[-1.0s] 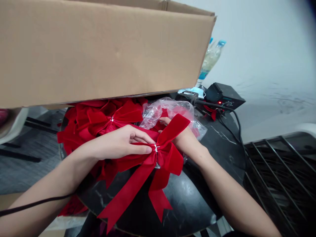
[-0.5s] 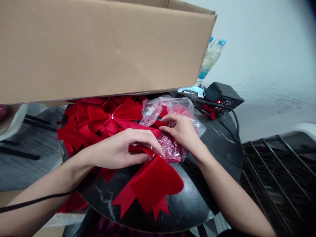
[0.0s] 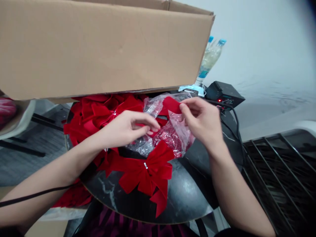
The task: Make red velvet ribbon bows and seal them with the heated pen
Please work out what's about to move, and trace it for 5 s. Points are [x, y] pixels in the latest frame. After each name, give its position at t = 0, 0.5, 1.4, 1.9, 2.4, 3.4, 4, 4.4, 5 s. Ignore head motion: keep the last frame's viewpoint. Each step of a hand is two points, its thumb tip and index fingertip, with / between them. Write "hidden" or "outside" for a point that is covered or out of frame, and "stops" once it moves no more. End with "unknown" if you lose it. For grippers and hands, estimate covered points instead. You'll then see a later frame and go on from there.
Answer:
red velvet bow: [146, 167] [146, 167] [146, 167] [146, 167] [146, 167] [146, 167] [162, 170] [166, 158] [166, 163]
short red velvet strip: [172, 105] [164, 124] [162, 126] [164, 125] [162, 128] [172, 176] [197, 175] [204, 169] [165, 163]
left hand: [153, 131]/[163, 128] [160, 134]/[161, 127] [159, 128]/[159, 115] [161, 128]/[162, 123] [162, 129]/[162, 121] [147, 173]/[142, 165] [170, 190]/[168, 169] [167, 149]/[172, 161] [164, 164]/[160, 162]
right hand: [181, 107]/[178, 107] [172, 131]/[172, 126] [167, 131]/[169, 120] [168, 130]/[169, 127] [163, 133]/[163, 121] [177, 180]/[174, 180] [202, 182]/[202, 180] [216, 172]/[210, 172] [165, 167]/[166, 170]

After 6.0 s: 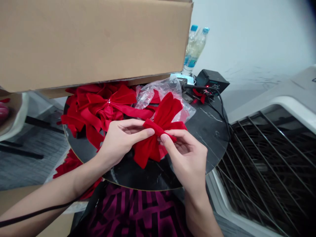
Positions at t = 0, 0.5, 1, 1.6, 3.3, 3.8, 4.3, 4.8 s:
red velvet bow: [157, 128] [158, 131] [161, 131] [160, 131] [154, 144] [148, 127] [138, 117] [135, 139]
short red velvet strip: [158, 130] [157, 132] [160, 131] [160, 131] [158, 145] [151, 127] [142, 118] [142, 140]
left hand: [154, 133]/[152, 125] [154, 133]/[148, 130] [156, 131]/[148, 131] [158, 131]/[154, 123] [160, 142]/[158, 150] [151, 131]/[144, 131] [145, 119]/[139, 124] [145, 140]/[136, 145]
right hand: [163, 136]/[163, 134] [161, 137]/[163, 137] [165, 136]/[168, 137] [166, 132]/[171, 137] [172, 162]/[176, 164] [183, 153]/[185, 136] [147, 160]/[149, 164] [162, 135]/[157, 133]

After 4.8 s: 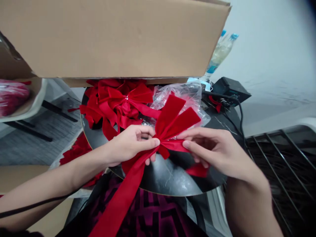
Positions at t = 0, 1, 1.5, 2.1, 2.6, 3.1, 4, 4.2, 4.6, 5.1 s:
red velvet bow: [160, 141] [158, 139] [157, 141] [156, 141] [155, 145] [159, 128] [162, 116] [160, 113] [158, 113] [156, 111]
short red velvet strip: [160, 142] [158, 139] [157, 141] [154, 141] [155, 145] [159, 129] [162, 116] [160, 113] [159, 111] [156, 110]
left hand: [164, 143]/[154, 146] [162, 138]/[159, 144] [161, 141]/[158, 127] [162, 147]/[163, 124] [162, 149]/[162, 130] [160, 130]/[158, 129] [163, 118]/[153, 111] [161, 115]/[153, 109] [159, 113]/[153, 108] [156, 112]/[147, 105]
right hand: [181, 139]/[175, 136] [173, 152]/[164, 147] [167, 147]/[158, 144] [159, 141]/[157, 142] [165, 147]/[156, 148] [208, 98]/[208, 105] [174, 125]/[173, 120] [165, 126]/[163, 122] [163, 127]/[161, 123] [160, 135]/[159, 131]

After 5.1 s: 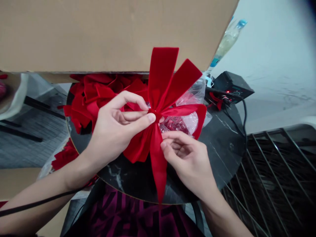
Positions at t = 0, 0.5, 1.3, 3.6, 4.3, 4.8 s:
red velvet bow: [157, 117] [154, 124] [158, 125] [164, 131] stops
short red velvet strip: [157, 117] [155, 124] [159, 125] [164, 131] stops
black heated pen: [218, 91] [218, 91] [218, 91] hidden [209, 133] [206, 134]
left hand: [156, 120]/[145, 110] [155, 123]/[153, 114] [160, 127]/[152, 116] [164, 133]/[169, 130] stops
right hand: [161, 144]/[160, 139] [156, 173]/[159, 180] [177, 140]/[171, 137] unknown

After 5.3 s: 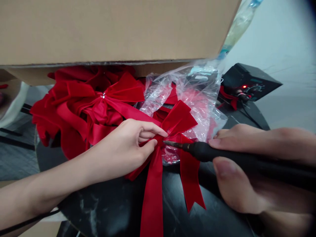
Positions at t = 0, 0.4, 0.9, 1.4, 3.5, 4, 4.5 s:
red velvet bow: [160, 140] [160, 141] [160, 140] [159, 136] hidden outside outside
black heated pen: [242, 162] [238, 163] [238, 164] outside [235, 82] stops
red velvet bow: [103, 95] [103, 95] [103, 95] [103, 95] [103, 95] [107, 86] hidden
right hand: [208, 160]/[210, 143] [207, 157]/[201, 139] [199, 165]/[197, 150] outside [111, 90]/[107, 91] [109, 88]/[104, 86] unknown

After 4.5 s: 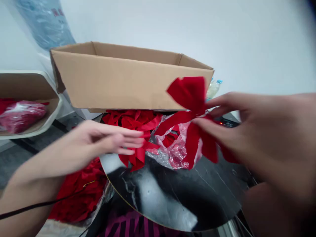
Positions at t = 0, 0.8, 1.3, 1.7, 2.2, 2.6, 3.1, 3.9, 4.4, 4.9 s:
red velvet bow: [200, 115] [170, 173] [170, 173] [170, 173] [170, 173] [170, 173] [170, 173] [174, 176] [186, 172] [192, 164]
short red velvet strip: hidden hidden [181, 122] [178, 129] [182, 129] [182, 127] [181, 131] [186, 193] [201, 197] [215, 172]
left hand: [132, 137]/[140, 136] [179, 133]/[177, 131] [176, 134]/[174, 135] [183, 132]/[178, 126] [182, 132]/[181, 126] [180, 128]/[179, 125] [180, 130]/[179, 126] [174, 179]/[174, 174] [189, 177]/[183, 166] [192, 157]/[186, 162]
right hand: [197, 122]/[201, 118] [178, 134]/[178, 134] [184, 126]/[189, 127] [184, 132]/[185, 122] [185, 132]/[187, 129] [185, 129]/[187, 122] [182, 132]/[181, 131] [186, 195]/[185, 196] [203, 196]/[205, 204] [222, 180]/[219, 180]

